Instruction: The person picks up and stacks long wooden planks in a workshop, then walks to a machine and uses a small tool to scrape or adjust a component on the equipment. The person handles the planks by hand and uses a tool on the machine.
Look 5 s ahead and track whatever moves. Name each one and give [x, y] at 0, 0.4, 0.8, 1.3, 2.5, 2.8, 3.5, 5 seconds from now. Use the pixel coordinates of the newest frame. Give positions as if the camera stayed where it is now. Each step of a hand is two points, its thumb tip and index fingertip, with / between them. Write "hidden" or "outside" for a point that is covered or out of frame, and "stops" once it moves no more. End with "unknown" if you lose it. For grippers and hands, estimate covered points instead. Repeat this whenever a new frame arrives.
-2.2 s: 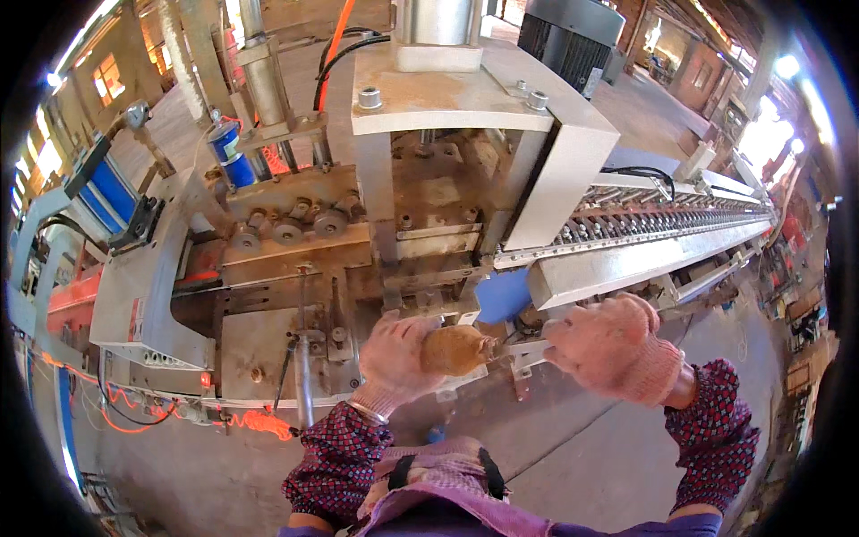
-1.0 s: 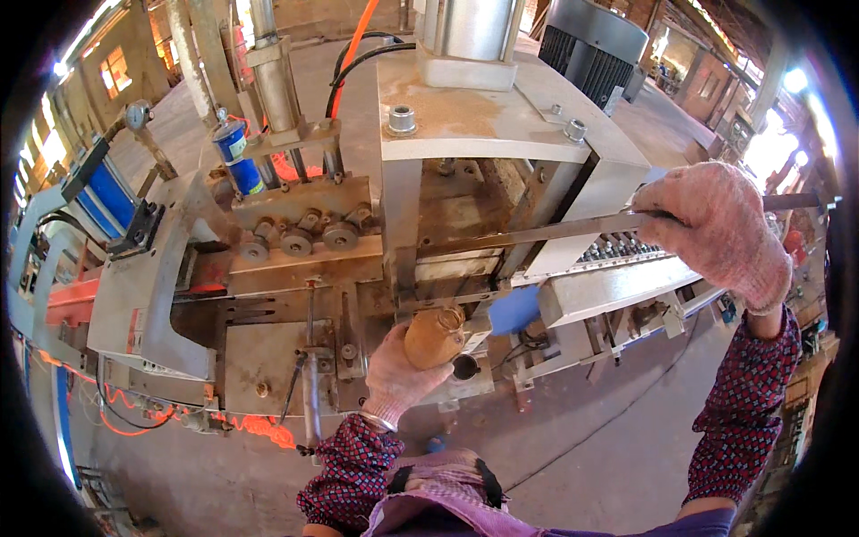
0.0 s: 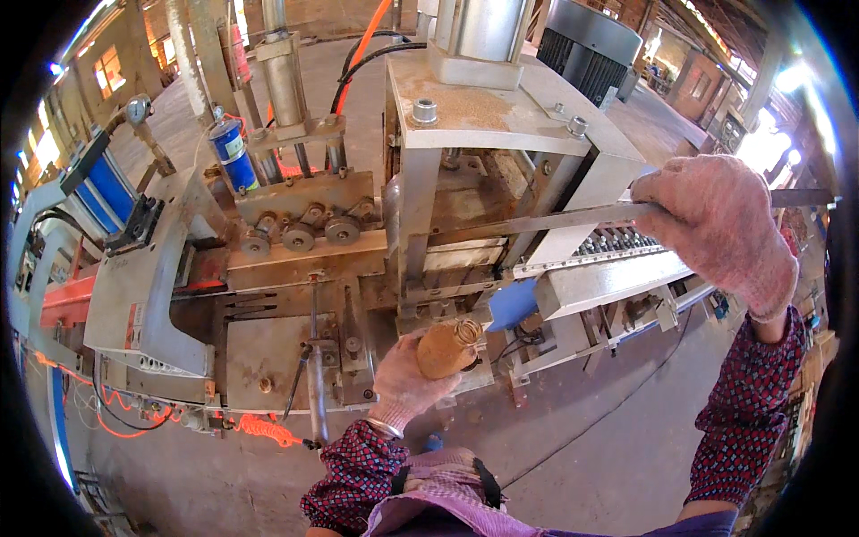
small amber oil bottle: [447, 349] [452, 351] [454, 349] [454, 351] [451, 391] [430, 409] [430, 406] [430, 373]
long flat metal strip: [615, 212] [619, 217] [624, 224] [621, 218] [605, 215] [600, 209] [598, 197] [607, 182]
left hand: [458, 374]/[432, 333] [463, 376]/[440, 334] [463, 379]/[439, 337] [463, 379]/[437, 337] [456, 416]/[430, 377] [438, 435]/[408, 393] [448, 430]/[402, 394] [454, 392]/[407, 362]
right hand: [653, 220]/[658, 201] [655, 225]/[659, 207] [654, 229]/[661, 215] [650, 223]/[663, 211] [651, 219]/[659, 200] [644, 209]/[655, 191] [624, 197]/[640, 177] [645, 170]/[652, 158]

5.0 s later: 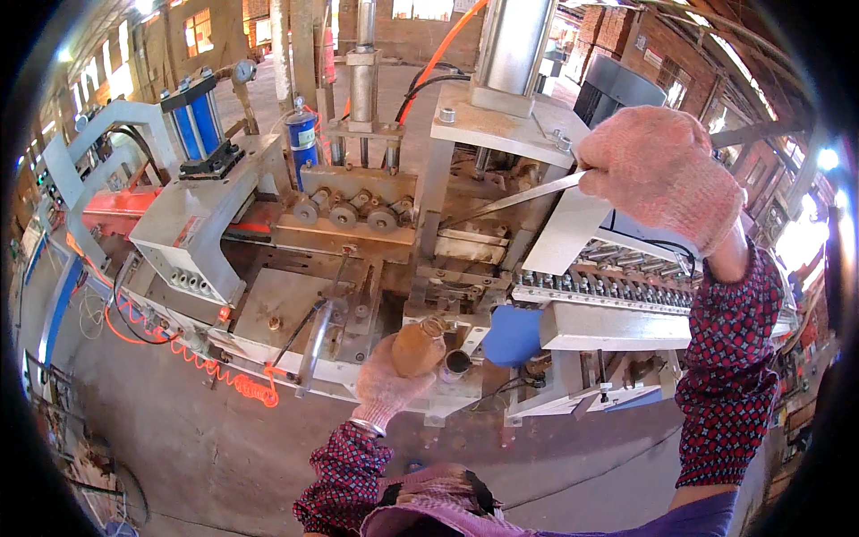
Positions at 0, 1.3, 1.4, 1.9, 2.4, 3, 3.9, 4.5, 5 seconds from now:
small amber oil bottle: [419, 348] [200, 450] [189, 456] [115, 459] [142, 439] [223, 381] [358, 264] [416, 179] [423, 97]
long flat metal strip: [574, 180] [179, 402] [158, 404] [83, 352] [138, 343] [129, 462] [268, 221] outside outside
left hand: [435, 369]/[403, 334] [215, 462]/[188, 444] [203, 467]/[179, 450] [124, 448]/[117, 443] [125, 399]/[135, 396] [212, 411]/[240, 370] [337, 307]/[366, 244] [394, 229]/[415, 173] [404, 146]/[425, 107]
right hand: [605, 171]/[615, 165] [183, 404]/[181, 373] [160, 403]/[156, 379] [89, 411]/[86, 403] [122, 389]/[118, 380] [114, 515]/[135, 532] unknown

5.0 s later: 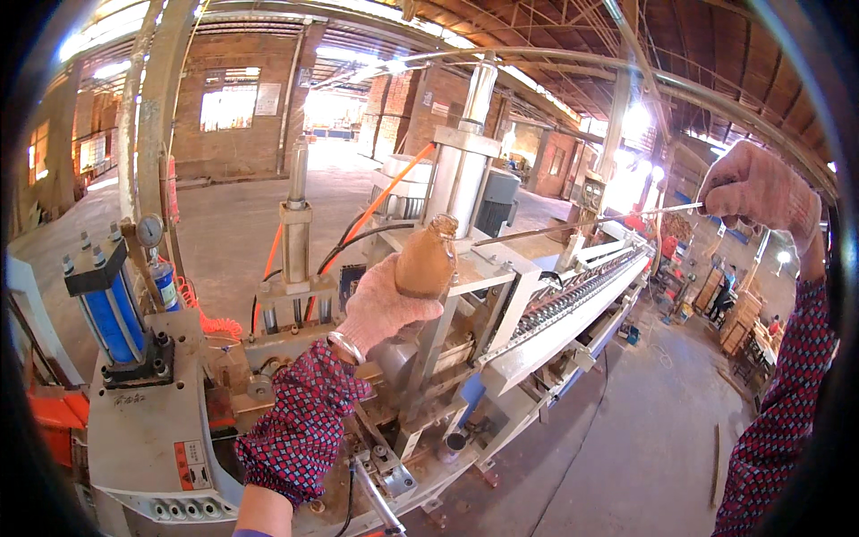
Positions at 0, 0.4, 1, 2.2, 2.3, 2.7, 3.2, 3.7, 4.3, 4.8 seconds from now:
small amber oil bottle: [427, 262] [428, 259] [427, 321] outside hidden hidden hidden hidden hidden hidden
long flat metal strip: [631, 215] [627, 193] [596, 258] outside hidden hidden hidden hidden hidden hidden
left hand: [438, 307]/[418, 267] [437, 304]/[419, 265] [424, 361]/[401, 312] outside unknown
right hand: [712, 206]/[713, 209] [710, 194]/[711, 200] [681, 240]/[677, 238] outside unknown

